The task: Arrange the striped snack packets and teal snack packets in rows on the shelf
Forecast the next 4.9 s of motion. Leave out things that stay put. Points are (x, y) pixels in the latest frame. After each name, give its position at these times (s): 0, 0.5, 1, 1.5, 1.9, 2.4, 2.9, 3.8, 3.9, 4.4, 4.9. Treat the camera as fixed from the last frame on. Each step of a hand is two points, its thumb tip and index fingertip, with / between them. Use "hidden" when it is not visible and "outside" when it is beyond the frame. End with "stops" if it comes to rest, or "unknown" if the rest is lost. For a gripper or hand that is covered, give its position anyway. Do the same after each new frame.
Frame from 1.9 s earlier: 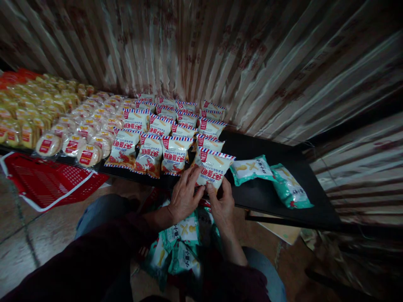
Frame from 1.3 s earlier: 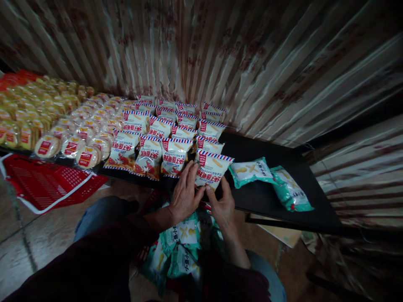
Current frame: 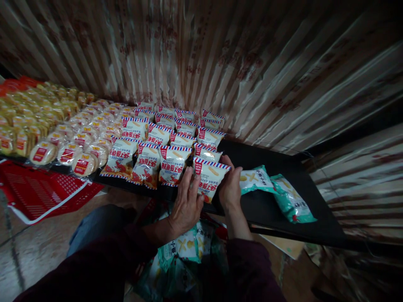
left hand: (199, 196)/(201, 176) (201, 195)/(205, 175) (201, 195)/(205, 176) (202, 196)/(206, 176) (202, 196)/(205, 176) (204, 197)/(203, 175) (204, 196)/(201, 174) (202, 198)/(204, 179) (203, 202)/(209, 185) (198, 203)/(209, 190) (198, 205)/(208, 189)
right hand: (241, 167)/(225, 155) (240, 153)/(218, 146) (238, 154)/(219, 148) (234, 174)/(227, 162) (225, 174)/(217, 164) (222, 175)/(217, 164) (223, 175)/(217, 164) (221, 186)/(227, 172) (220, 189)/(227, 174) (213, 190)/(221, 176) (213, 190)/(220, 177)

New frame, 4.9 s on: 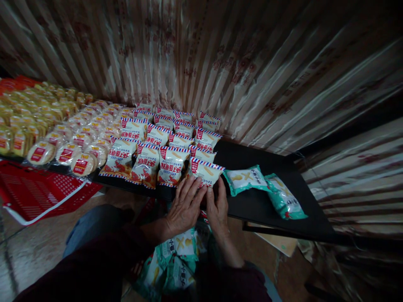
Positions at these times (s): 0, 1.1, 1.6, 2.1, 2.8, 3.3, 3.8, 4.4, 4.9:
left hand: (196, 203)/(206, 188) (179, 230)/(184, 220) (171, 224)/(173, 208) (171, 215)/(172, 202) (172, 215)/(173, 205) (170, 215)/(171, 206) unknown
right hand: (210, 188)/(217, 176) (202, 229)/(200, 221) (202, 229)/(208, 222) (201, 225)/(205, 220) (202, 225)/(205, 220) (203, 226)/(203, 223) (206, 219)/(205, 222) (207, 221)/(204, 224) (206, 221)/(204, 226)

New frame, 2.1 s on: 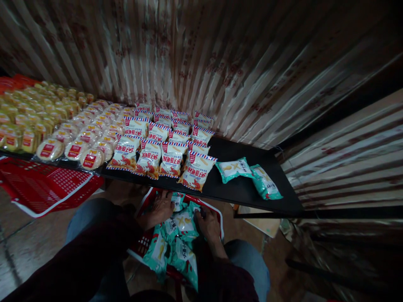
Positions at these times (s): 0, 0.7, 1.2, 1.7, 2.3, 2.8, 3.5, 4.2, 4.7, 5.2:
red plastic shopping basket: (177, 237) (179, 236) (181, 236) (182, 232) (181, 234) (181, 232) (181, 230) (181, 232) (187, 233) (189, 236)
right hand: (199, 211)/(202, 208) (199, 211)/(202, 208) (200, 211)/(200, 210) (202, 206)/(202, 208) (203, 207)/(201, 210) (203, 206)/(201, 212) (204, 207)/(203, 212) (204, 207)/(200, 209) (202, 207)/(201, 209) (207, 206)/(204, 207)

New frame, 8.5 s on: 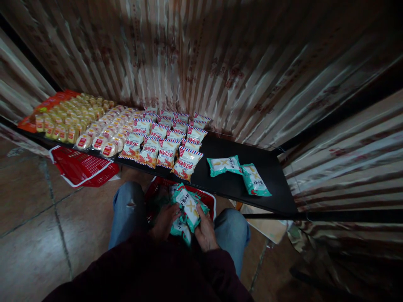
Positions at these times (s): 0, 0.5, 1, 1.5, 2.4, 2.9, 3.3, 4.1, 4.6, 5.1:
teal snack packet: (188, 207) (183, 210) (182, 213) (188, 212) (199, 207) (203, 209) (198, 205) (195, 205) (197, 203) (207, 199)
left hand: (178, 204)/(178, 202) (175, 196)/(177, 199) (178, 194)/(178, 196) (188, 200)/(186, 196) (189, 202)/(190, 190) (195, 204)/(199, 196) (206, 209)/(201, 197) (199, 207)/(202, 200) (199, 206)/(205, 199) (202, 196)/(205, 188)
right hand: (196, 203)/(195, 201) (193, 208)/(191, 202) (191, 213)/(188, 204) (192, 208)/(190, 203) (202, 203)/(199, 200) (213, 204)/(206, 197) (209, 207)/(206, 198) (206, 209)/(204, 201) (210, 208)/(207, 199) (206, 211)/(214, 196)

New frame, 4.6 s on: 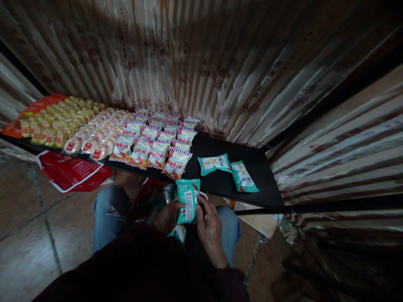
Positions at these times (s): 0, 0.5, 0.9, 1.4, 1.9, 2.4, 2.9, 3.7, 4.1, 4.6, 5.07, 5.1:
teal snack packet: (214, 164) (214, 164) (214, 164) (214, 164) (214, 164) (222, 157) (221, 158) (233, 158) stops
teal snack packet: (188, 201) (198, 197) (204, 192) (203, 181) (204, 173) (217, 174) (209, 160) (213, 150) (211, 141) (209, 135) (207, 132) (207, 132)
left hand: (187, 204)/(194, 197) (190, 194)/(195, 187) (197, 198)/(199, 187) (198, 189)/(198, 174) (200, 181)/(201, 168) (209, 182)/(211, 169) (205, 167)/(205, 155) (208, 159)/(206, 149) (209, 148)/(206, 141) (209, 139)/(205, 136) stops
right hand: (199, 206)/(197, 198) (195, 209)/(204, 194) (202, 201)/(207, 191) (207, 186)/(208, 177) (207, 177)/(205, 168) (216, 177)/(218, 170) (211, 164)/(211, 158) (214, 154)/(217, 151) (211, 143)/(217, 140) (210, 138)/(214, 136) (208, 135)/(212, 134) (208, 136)/(212, 134)

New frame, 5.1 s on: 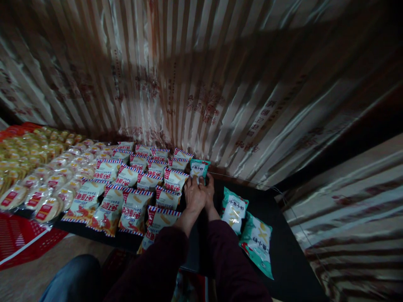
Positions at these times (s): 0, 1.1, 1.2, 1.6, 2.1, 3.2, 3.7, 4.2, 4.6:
teal snack packet: hidden hidden hidden hidden hidden (166, 299) (164, 297) (162, 300) outside
left hand: (199, 185)/(196, 176) (198, 183)/(196, 178) (198, 183)/(197, 179) (202, 189)/(202, 190) (204, 219)/(206, 218) outside/(162, 285) unknown
right hand: (201, 178)/(205, 174) (198, 178)/(204, 174) (200, 178)/(205, 174) (203, 187)/(204, 181) (204, 216)/(201, 204) outside/(179, 276) (173, 301)/(174, 277) outside/(170, 281) outside/(192, 281)

